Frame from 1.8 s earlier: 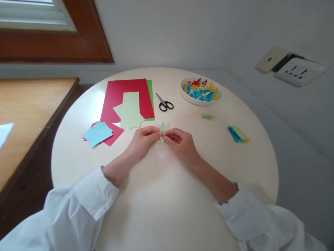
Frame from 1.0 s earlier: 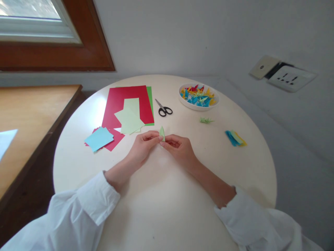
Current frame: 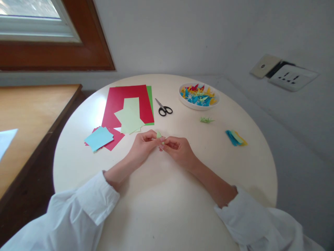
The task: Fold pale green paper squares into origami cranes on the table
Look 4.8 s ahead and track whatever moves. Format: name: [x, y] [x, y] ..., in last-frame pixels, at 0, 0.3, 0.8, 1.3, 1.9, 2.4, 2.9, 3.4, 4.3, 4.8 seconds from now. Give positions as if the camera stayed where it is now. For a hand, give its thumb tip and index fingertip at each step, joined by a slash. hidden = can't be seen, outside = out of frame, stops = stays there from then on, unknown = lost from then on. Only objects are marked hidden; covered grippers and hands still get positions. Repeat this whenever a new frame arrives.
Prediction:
pale green origami crane: [160, 138] [159, 138] [156, 143] [161, 137] [154, 133] [157, 135] [161, 137] [160, 141] [159, 138] [164, 135]
left hand: [166, 138]/[158, 146] [166, 138]/[156, 144] [156, 130]/[152, 135] [166, 139]/[162, 147] [157, 130]/[150, 140] [161, 134]/[155, 142] [165, 137]/[160, 146] [161, 134]/[159, 142] [164, 136]/[160, 145] [165, 137]/[164, 137]
right hand: [159, 145]/[161, 150] [158, 146]/[162, 152] [157, 150]/[161, 156] [159, 145]/[164, 152] [158, 151]/[161, 156] [160, 143]/[163, 145] [159, 145]/[161, 153] [159, 147]/[162, 156] [161, 143]/[160, 148] [166, 139]/[167, 144]

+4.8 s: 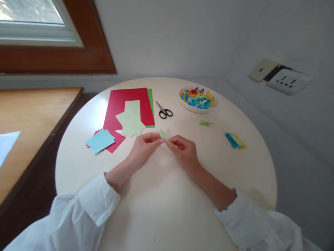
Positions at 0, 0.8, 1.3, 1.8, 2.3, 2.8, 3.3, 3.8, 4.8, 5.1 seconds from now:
right hand: [167, 142]/[167, 147] [166, 141]/[165, 140] [167, 139]/[164, 140] [166, 140]/[165, 141] [167, 142]/[165, 141] [166, 143]/[164, 143] [166, 144]/[166, 143] stops

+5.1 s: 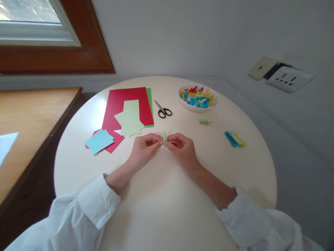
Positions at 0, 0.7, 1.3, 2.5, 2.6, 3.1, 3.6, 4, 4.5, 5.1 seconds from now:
left hand: [164, 142]/[163, 144] [164, 139]/[163, 140] stops

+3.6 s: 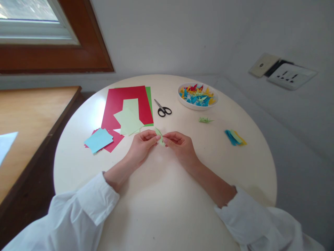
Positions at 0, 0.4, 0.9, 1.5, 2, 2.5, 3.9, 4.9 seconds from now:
right hand: [162, 139]/[164, 138] [162, 139]/[164, 140] [162, 139]/[163, 140] [162, 140]/[165, 140] [161, 139]/[167, 138] [158, 142]/[163, 148] [158, 137]/[161, 147] [163, 137]/[165, 138]

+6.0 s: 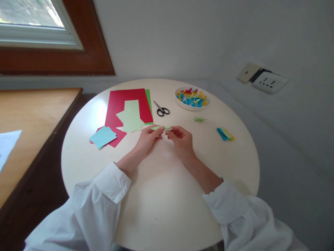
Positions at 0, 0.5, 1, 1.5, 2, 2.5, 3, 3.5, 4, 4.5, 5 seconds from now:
pale green origami crane: [162, 129] [163, 129] [163, 129] [159, 128] [163, 133] [168, 138] [166, 131] [161, 135] [163, 136] stops
left hand: [165, 127]/[164, 132] [166, 129]/[164, 132] [166, 129]/[163, 133] [163, 127]/[161, 131] [170, 133]/[166, 138] [170, 134]/[165, 143] [164, 130]/[156, 139] [162, 132]/[156, 137] [165, 130]/[163, 134] [163, 130]/[162, 132] [165, 133]/[162, 128]
right hand: [166, 131]/[168, 131] [166, 130]/[169, 132] [167, 130]/[169, 134] [180, 124]/[179, 129] [167, 127]/[171, 140] [167, 130]/[171, 143] [174, 123]/[180, 138] [165, 133]/[164, 130] [167, 131]/[168, 133] stops

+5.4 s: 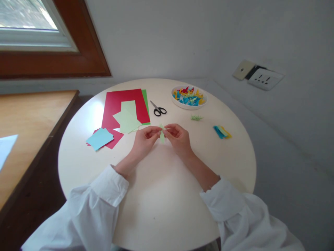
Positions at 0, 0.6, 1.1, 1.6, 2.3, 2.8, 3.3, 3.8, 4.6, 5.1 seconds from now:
left hand: [161, 133]/[162, 131] [159, 133]/[162, 129] [163, 134]/[163, 130] [160, 132]/[159, 134] [159, 132]/[158, 134] [159, 132]/[157, 135] [160, 131]/[157, 134] [160, 132]/[154, 128] [159, 131]/[156, 134] [160, 130]/[157, 135]
right hand: [163, 131]/[165, 129] [164, 133]/[161, 131] [162, 133]/[161, 132] [161, 133]/[161, 133] [160, 133]/[161, 134] [160, 132]/[161, 135] [160, 132]/[162, 133] [159, 132]/[160, 131] [158, 134]/[159, 135] [158, 135]/[159, 140]

